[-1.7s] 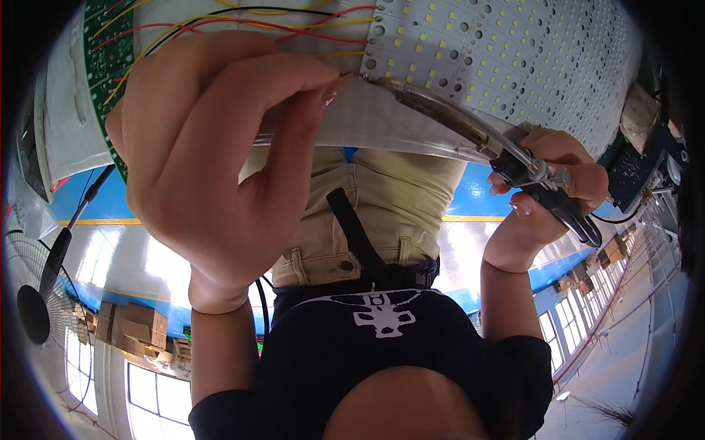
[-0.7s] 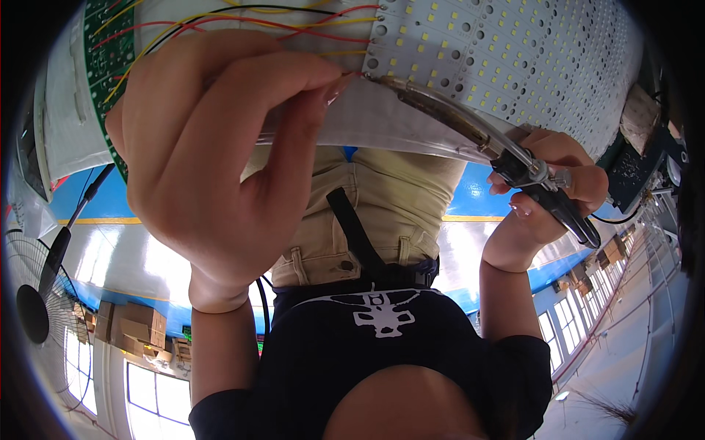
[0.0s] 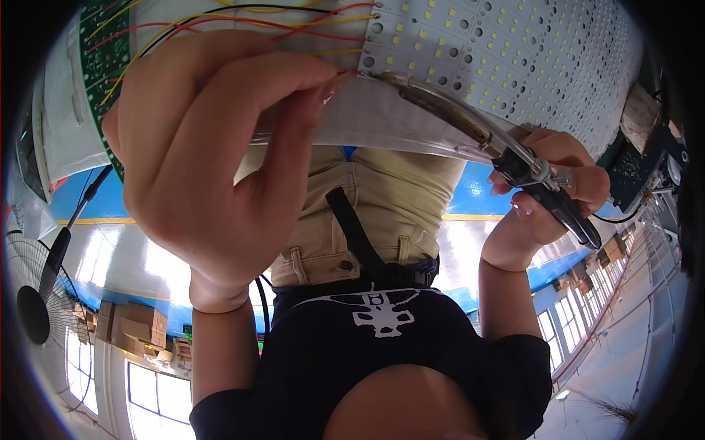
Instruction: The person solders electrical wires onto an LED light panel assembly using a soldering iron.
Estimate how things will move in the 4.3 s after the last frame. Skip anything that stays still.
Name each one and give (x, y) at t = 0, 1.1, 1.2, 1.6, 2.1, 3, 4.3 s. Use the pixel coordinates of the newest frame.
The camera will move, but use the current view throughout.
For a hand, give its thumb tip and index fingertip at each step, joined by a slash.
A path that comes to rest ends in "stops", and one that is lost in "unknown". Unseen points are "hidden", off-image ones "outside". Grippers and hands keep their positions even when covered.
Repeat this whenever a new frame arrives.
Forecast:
soldering iron with solder feed tube: (515, 167) (515, 166) (515, 166) (524, 162) (506, 157) (510, 152) (604, 209)
left hand: (290, 84)/(305, 68) (290, 87)/(307, 70) (288, 89)/(307, 71) (289, 89)/(306, 72) (294, 86)/(311, 68) (293, 88)/(310, 72) (321, 162)/(349, 185)
right hand: (497, 207)/(532, 181) (494, 206)/(522, 180) (496, 205)/(525, 181) (502, 201)/(553, 174) (485, 194)/(538, 175) (490, 188)/(538, 175) (609, 199)/(604, 199)

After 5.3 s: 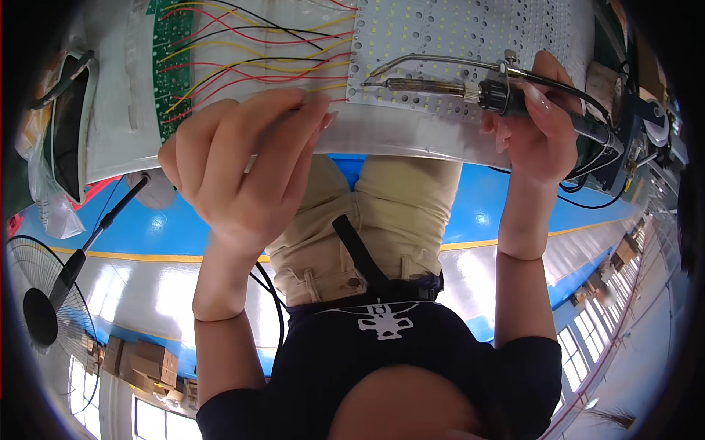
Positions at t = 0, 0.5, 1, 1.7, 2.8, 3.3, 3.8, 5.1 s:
soldering iron with solder feed tube: (498, 97) (495, 103) (494, 104) (498, 103) (500, 105) (501, 105) (503, 104) (631, 152)
left hand: (308, 119)/(315, 103) (321, 131)/(323, 105) stops
right hand: (532, 92)/(514, 80) (526, 98)/(519, 100) (527, 105)/(508, 92) (537, 106)/(510, 83) (536, 109)/(524, 102) (540, 105)/(540, 104) (544, 102)/(546, 101) (629, 176)/(618, 173)

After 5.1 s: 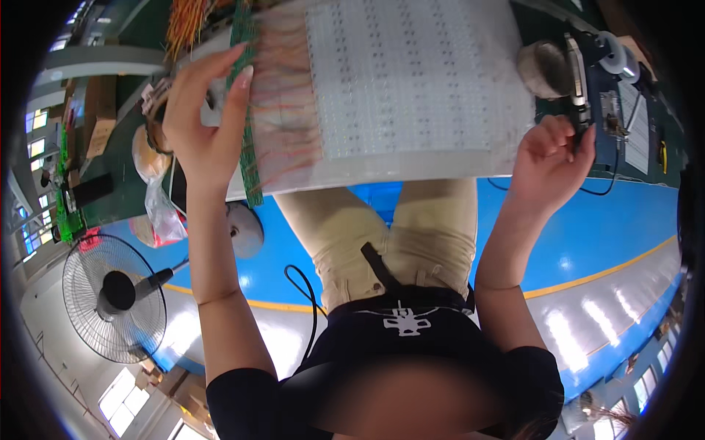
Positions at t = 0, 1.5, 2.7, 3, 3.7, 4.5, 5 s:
soldering iron with solder feed tube: (579, 108) (470, 108) (509, 103) stops
green circuit board strip with colored wires: hidden hidden (284, 116) (289, 114) (290, 117) (279, 105) (253, 99)
right hand: (593, 133)/(575, 137) (472, 106)/(472, 108) (527, 109)/(515, 103) (530, 114)/(518, 107) (534, 114)/(514, 115) (528, 117)/(515, 108) (528, 114)/(516, 107)

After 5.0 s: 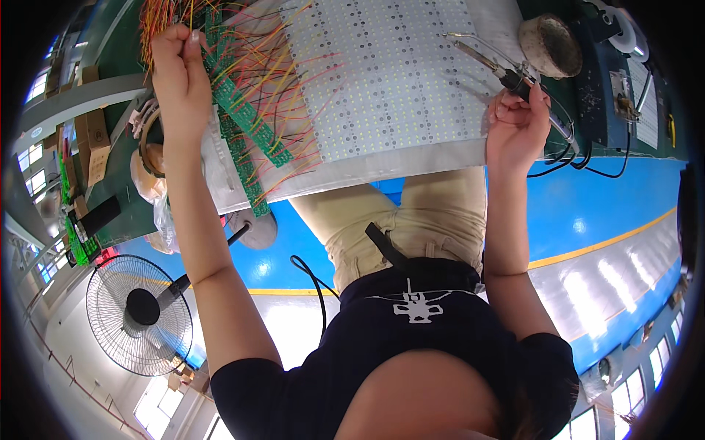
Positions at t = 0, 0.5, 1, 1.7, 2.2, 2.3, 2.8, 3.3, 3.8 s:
soldering iron with solder feed tube: (515, 84) (516, 89) (533, 65) outside outside outside outside outside outside
green circuit board strip with colored wires: (240, 108) (257, 84) (257, 85) (259, 95) (257, 93) (257, 92) (258, 94) (258, 100) (259, 104)
left hand: (197, 36)/(193, 31) (272, 19)/(273, 10) (283, 7)/outside (295, 10)/(295, 5) (288, 0)/outside (288, 1)/outside (295, 7)/(292, 6) (293, 13)/(286, 14) (284, 13)/(284, 9)
right hand: (537, 92)/(524, 84) (538, 97)/(524, 88) (562, 74)/(542, 59) outside outside outside outside outside outside

